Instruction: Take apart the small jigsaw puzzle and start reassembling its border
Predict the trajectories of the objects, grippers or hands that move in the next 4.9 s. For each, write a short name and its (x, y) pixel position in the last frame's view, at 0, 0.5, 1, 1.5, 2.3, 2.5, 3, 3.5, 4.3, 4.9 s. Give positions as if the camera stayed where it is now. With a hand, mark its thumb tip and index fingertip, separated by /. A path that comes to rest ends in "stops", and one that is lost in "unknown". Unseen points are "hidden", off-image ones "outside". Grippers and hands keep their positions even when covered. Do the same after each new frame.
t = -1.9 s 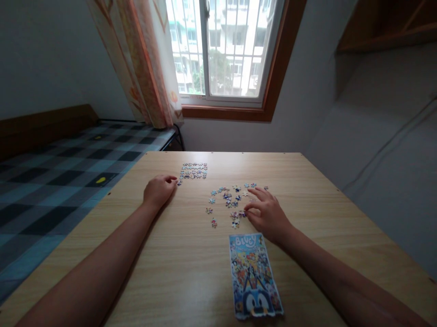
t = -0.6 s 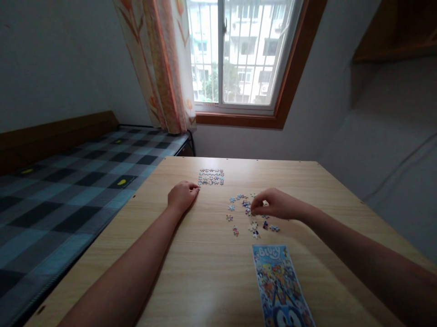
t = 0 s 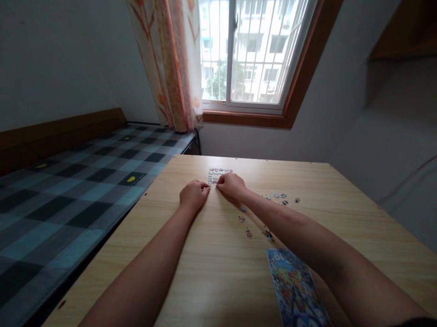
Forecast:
dark blue patterned jigsaw piece: hidden hidden hidden hidden (258, 205) (229, 191) (224, 193) (220, 188) stops
left hand: (208, 188)/(208, 188) (209, 187)/(209, 188) (215, 188)/(216, 187) (218, 187)/(216, 187) (208, 188)/(213, 186) (211, 188)/(214, 187) (211, 188)/(215, 187) (212, 188)/(215, 188) (223, 196)/(226, 198) (205, 183)/(207, 189)
right hand: (218, 186)/(218, 186) (215, 186)/(215, 186) (248, 171)/(246, 172) (284, 223)/(278, 221) (262, 203)/(259, 205) (230, 192)/(228, 192) (232, 193)/(225, 194) (223, 191)/(221, 192) (272, 220)/(263, 220) (281, 234)/(273, 236)

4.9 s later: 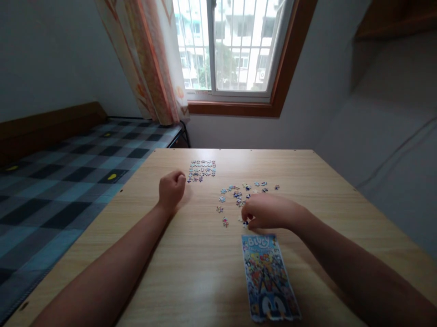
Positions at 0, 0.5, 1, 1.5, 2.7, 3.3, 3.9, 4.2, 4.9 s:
cream and navy jigsaw piece: (247, 223) (244, 221) (239, 218) (208, 187) (207, 180) stops
white and navy jigsaw piece: hidden hidden hidden hidden hidden hidden (230, 200) (233, 212) (233, 212)
left hand: (181, 177)/(183, 183) (171, 175)/(173, 180) (172, 175)/(175, 180) (173, 175)/(177, 180) (197, 183)/(202, 180) (195, 181)/(203, 181) (194, 180)/(202, 181) (194, 180)/(201, 181) (191, 179)/(199, 179)
right hand: (255, 222)/(248, 225) (252, 223)/(247, 226) (243, 221)/(241, 220) (211, 187)/(205, 189) (212, 177)/(209, 177) (246, 216)/(237, 216) (234, 198)/(232, 201) (244, 198)/(241, 201) (252, 205)/(248, 204)

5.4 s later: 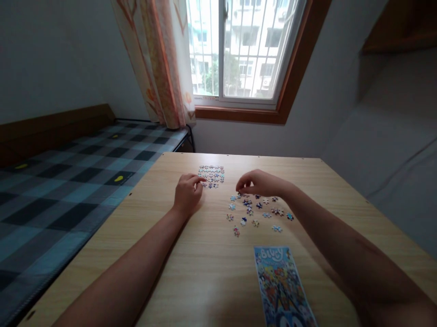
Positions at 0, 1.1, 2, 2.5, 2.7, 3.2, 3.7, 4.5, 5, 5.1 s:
colorful patterned jigsaw piece: (238, 193) (221, 184) stops
pale patterned jigsaw piece: hidden hidden hidden hidden hidden hidden hidden (246, 205) (249, 193) (245, 190)
right hand: (242, 192)/(238, 192) (235, 178)/(224, 180) (251, 183)/(247, 182) (264, 196)/(260, 195) (268, 195)/(263, 195) (250, 202)/(245, 200) (252, 202)/(245, 199) (257, 207)/(245, 208) (251, 196)/(247, 196) (248, 191)/(243, 191)

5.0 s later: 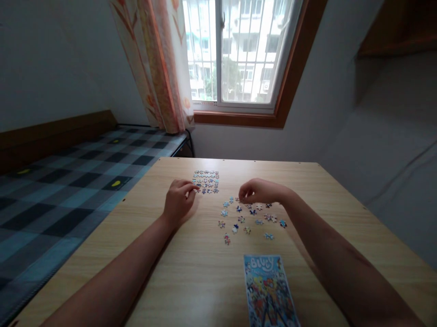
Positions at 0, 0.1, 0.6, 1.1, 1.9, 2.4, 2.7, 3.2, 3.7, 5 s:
pale patterned jigsaw piece: (240, 200) (236, 197) (229, 192) (188, 168) stops
dark reddish jigsaw piece: hidden hidden hidden (281, 201) (281, 199) (280, 175) (275, 173) (273, 170) hidden (273, 169)
blue patterned jigsaw piece: hidden hidden hidden (266, 196) (266, 196) (266, 196) (266, 196) (266, 196) (266, 196) (279, 169)
left hand: (193, 189)/(200, 190) (199, 190)/(206, 189) (228, 195)/(230, 197) (187, 169)/(186, 166) (191, 171)/(188, 167) (173, 167)/(171, 163) (173, 168)/(172, 162) (178, 168)/(180, 166) stops
right hand: (244, 203)/(239, 203) (240, 197)/(235, 198) (230, 196)/(222, 174) (281, 165)/(275, 160) (285, 200)/(280, 198) (283, 176)/(280, 177) (284, 169)/(278, 167) (276, 173)/(271, 173) (276, 172)/(272, 170) (281, 171)/(275, 167)

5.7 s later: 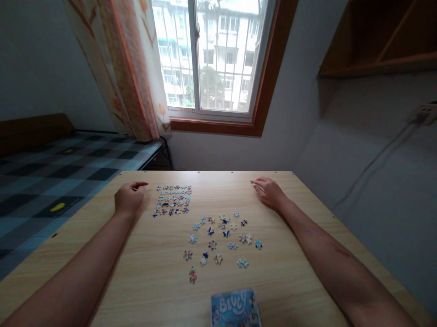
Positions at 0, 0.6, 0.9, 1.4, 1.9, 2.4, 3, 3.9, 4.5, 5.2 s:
light blue jigsaw piece: (236, 214) (256, 196) (261, 184) stops
navy and cream jigsaw piece: (225, 222) (225, 222) (225, 222) (225, 222) (225, 222) (225, 222) (225, 222) (237, 199) (245, 193) (246, 182)
right hand: (254, 186)/(250, 183) (258, 197)/(256, 199) (263, 185)/(260, 186) (263, 184)/(260, 183) (262, 184)/(260, 182) (253, 184)/(250, 180) (262, 184)/(259, 180) (238, 201)/(240, 203) (251, 194)/(247, 196) (251, 188)/(247, 182)

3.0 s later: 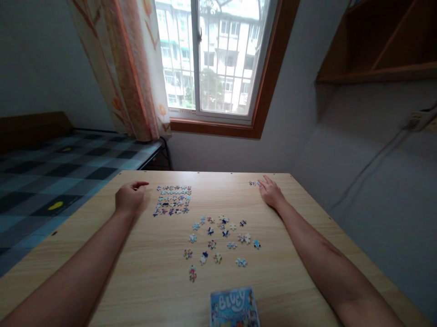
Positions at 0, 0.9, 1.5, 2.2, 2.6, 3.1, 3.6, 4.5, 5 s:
navy and cream jigsaw piece: (224, 222) (237, 200) (245, 193) (246, 183) stops
pale yellow jigsaw piece: (221, 218) (221, 218) (221, 218) (221, 218) (221, 218) (262, 194) (264, 185) stops
yellow and brown jigsaw piece: (210, 220) (210, 220) (210, 220) (210, 220) (210, 220) (210, 220) (210, 220) (248, 189) (247, 189)
right hand: (261, 185)/(258, 181) (237, 202)/(239, 204) (251, 195)/(247, 196) (250, 189)/(247, 183) (228, 210)/(225, 212) (261, 195)/(260, 196) (268, 185)/(264, 184) (251, 192)/(247, 194) (244, 201)/(233, 201)

